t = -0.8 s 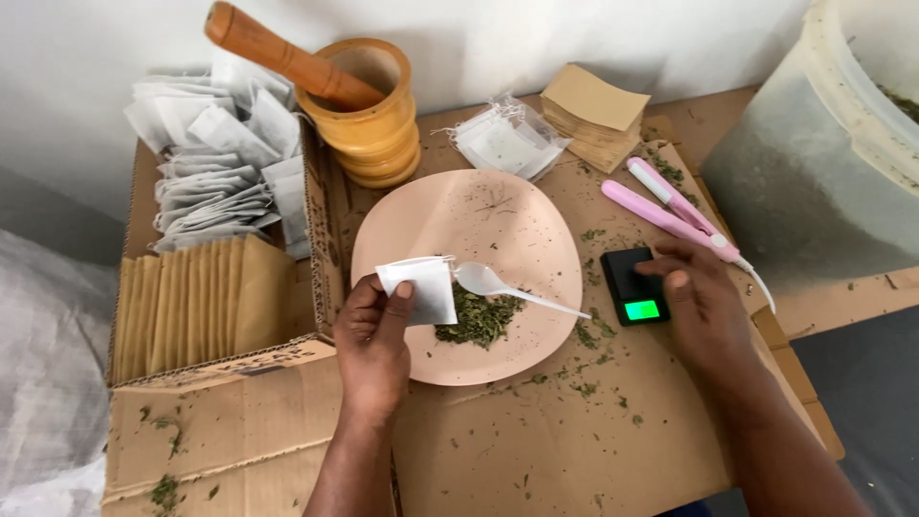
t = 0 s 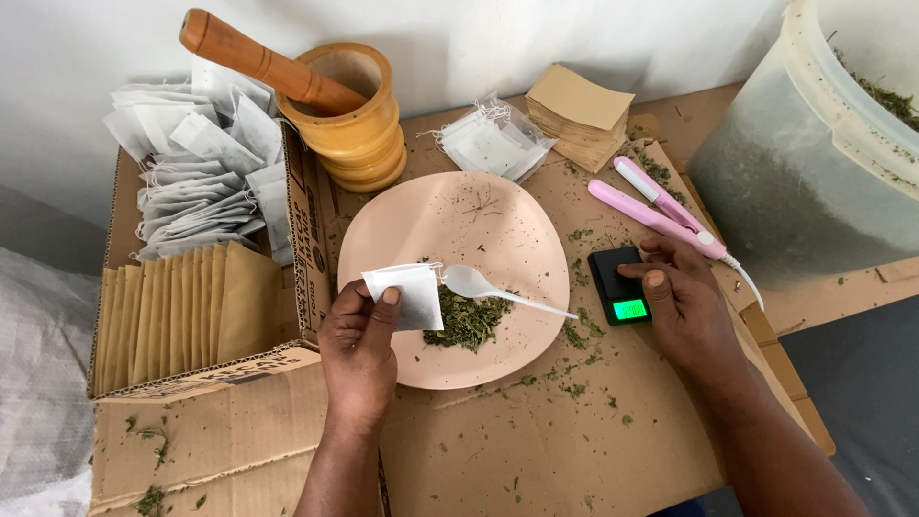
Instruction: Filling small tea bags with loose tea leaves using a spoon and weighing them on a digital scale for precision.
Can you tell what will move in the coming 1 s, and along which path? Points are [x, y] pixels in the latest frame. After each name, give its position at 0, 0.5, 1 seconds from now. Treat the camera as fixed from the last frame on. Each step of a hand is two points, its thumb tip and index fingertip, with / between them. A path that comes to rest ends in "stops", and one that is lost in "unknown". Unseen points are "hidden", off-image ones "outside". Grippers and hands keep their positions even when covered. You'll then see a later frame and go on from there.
right hand: [658, 265]/[621, 262] [659, 262]/[620, 261] [657, 279]/[652, 260]

